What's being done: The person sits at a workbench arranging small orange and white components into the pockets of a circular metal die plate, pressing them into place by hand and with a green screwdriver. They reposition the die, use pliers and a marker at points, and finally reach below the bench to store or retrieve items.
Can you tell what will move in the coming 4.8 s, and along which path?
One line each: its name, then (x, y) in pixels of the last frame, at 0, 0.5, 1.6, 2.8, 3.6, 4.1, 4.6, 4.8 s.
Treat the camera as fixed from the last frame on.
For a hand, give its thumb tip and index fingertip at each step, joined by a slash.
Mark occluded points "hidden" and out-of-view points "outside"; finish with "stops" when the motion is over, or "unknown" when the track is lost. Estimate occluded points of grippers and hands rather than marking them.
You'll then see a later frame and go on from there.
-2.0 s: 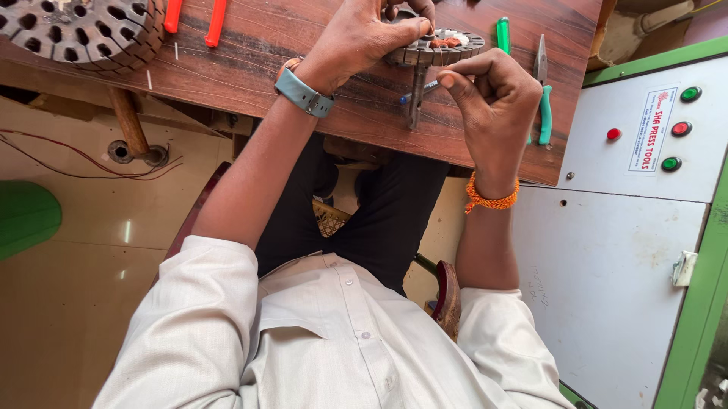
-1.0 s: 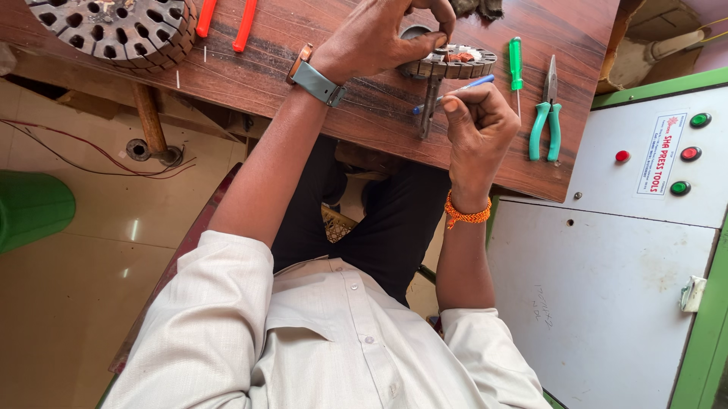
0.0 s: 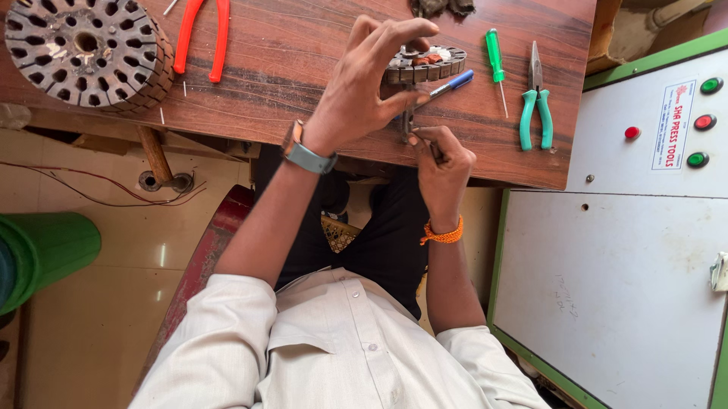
left hand: (424, 97)/(430, 28) (423, 83)/(421, 54) (424, 50)/(425, 46) (423, 82)/(426, 49) (430, 38)/(412, 11) (435, 43)/(438, 27) (435, 60)/(434, 13) (425, 84)/(430, 40)
right hand: (414, 133)/(418, 136) (478, 90)/(483, 95) (429, 58)/(444, 61) (461, 46)/(468, 50) unknown

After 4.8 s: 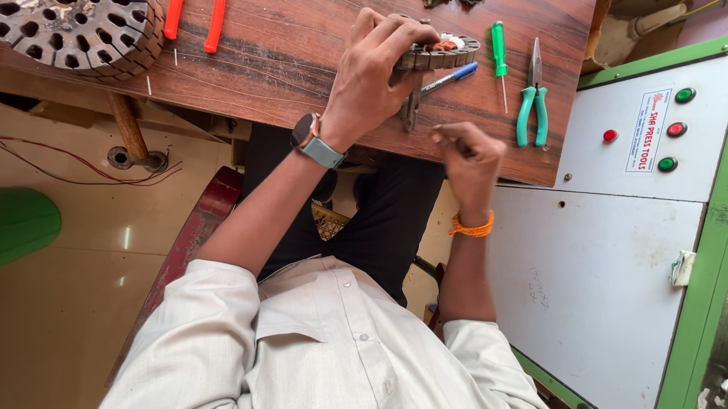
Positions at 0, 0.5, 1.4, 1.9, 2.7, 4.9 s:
left hand: (425, 73)/(435, 27) (416, 68)/(429, 33) (434, 76)/(434, 18) (450, 22)/(447, 19) (444, 73)/(451, 10) (446, 31)/(443, 22)
right hand: (440, 130)/(439, 129) (483, 48)/(491, 51) outside outside/(484, 2) (429, 127)/(435, 128) unknown

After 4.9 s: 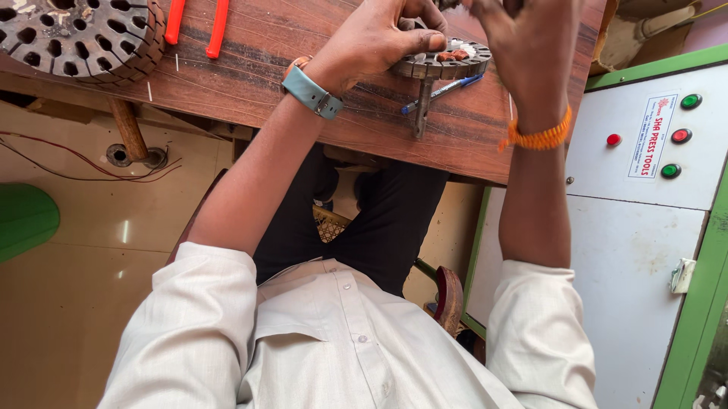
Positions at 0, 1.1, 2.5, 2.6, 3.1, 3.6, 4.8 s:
left hand: (452, 35)/(449, 26) (448, 39)/(446, 20) (433, 74)/(440, 40) (432, 73)/(439, 41) (430, 79)/(437, 41) (433, 80)/(439, 43) (438, 79)/(441, 40)

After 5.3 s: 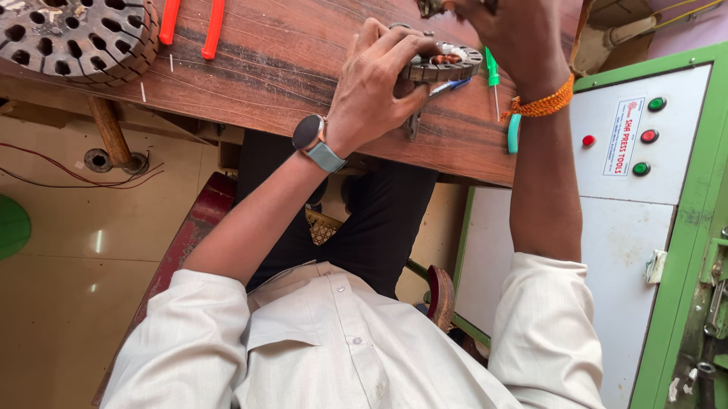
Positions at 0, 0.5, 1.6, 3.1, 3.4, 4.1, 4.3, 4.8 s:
left hand: (433, 87)/(435, 34) (438, 38)/(434, 31) (445, 84)/(432, 31) (432, 63)/(412, 23) (437, 40)/(434, 35) (430, 57)/(437, 31) (430, 55)/(436, 29) (418, 86)/(433, 51)

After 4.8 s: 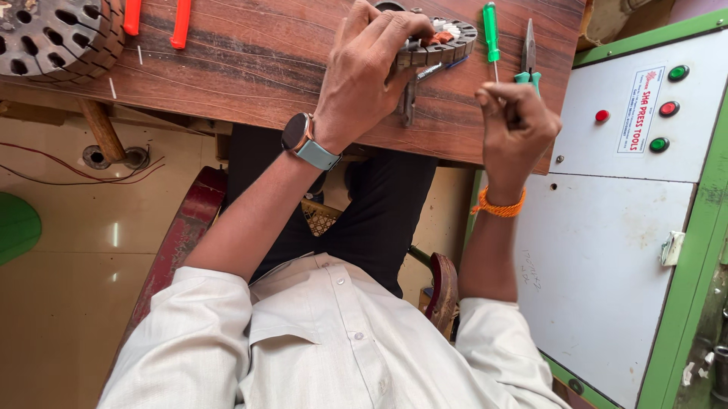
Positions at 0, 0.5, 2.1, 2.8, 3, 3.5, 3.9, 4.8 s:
small slotted metal stator disc with shaft and copper coils: (432, 43) (427, 44) (436, 41) (434, 39) (433, 38) (434, 39) (417, 42) (431, 43)
left hand: (413, 66)/(426, 26) (411, 64)/(426, 28) (442, 13)/(439, 11) (430, 23)/(434, 0) (432, 20)/outside (431, 65)/(439, 2) (396, 57)/(413, 18) (409, 56)/(425, 20)
right hand: (481, 87)/(485, 88) (473, 24)/(483, 31) outside (436, 67)/(448, 66) (434, 69)/(443, 67) (420, 106)/(420, 104) (475, 89)/(482, 94) (482, 49)/(492, 53)

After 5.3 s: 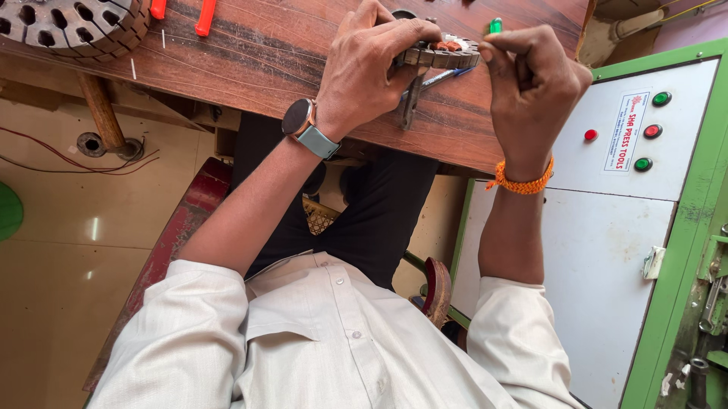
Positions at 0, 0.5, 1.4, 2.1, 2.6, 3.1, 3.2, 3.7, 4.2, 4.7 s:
small slotted metal stator disc with shaft and copper coils: (436, 51) (435, 51) (439, 52) (442, 53) (444, 52) (443, 49) (442, 49) (437, 50) (409, 48) (356, 25)
left hand: (419, 67)/(437, 34) (420, 68)/(438, 32) (417, 65)/(439, 31) (428, 71)/(439, 31) (450, 21)/(444, 23) (451, 27)/(452, 17) (446, 28)/(448, 13) (438, 36)/(444, 7) (406, 87)/(405, 15) outside
right hand: (487, 36)/(498, 46) (480, 42)/(492, 51) (486, 48)/(500, 57) outside unknown

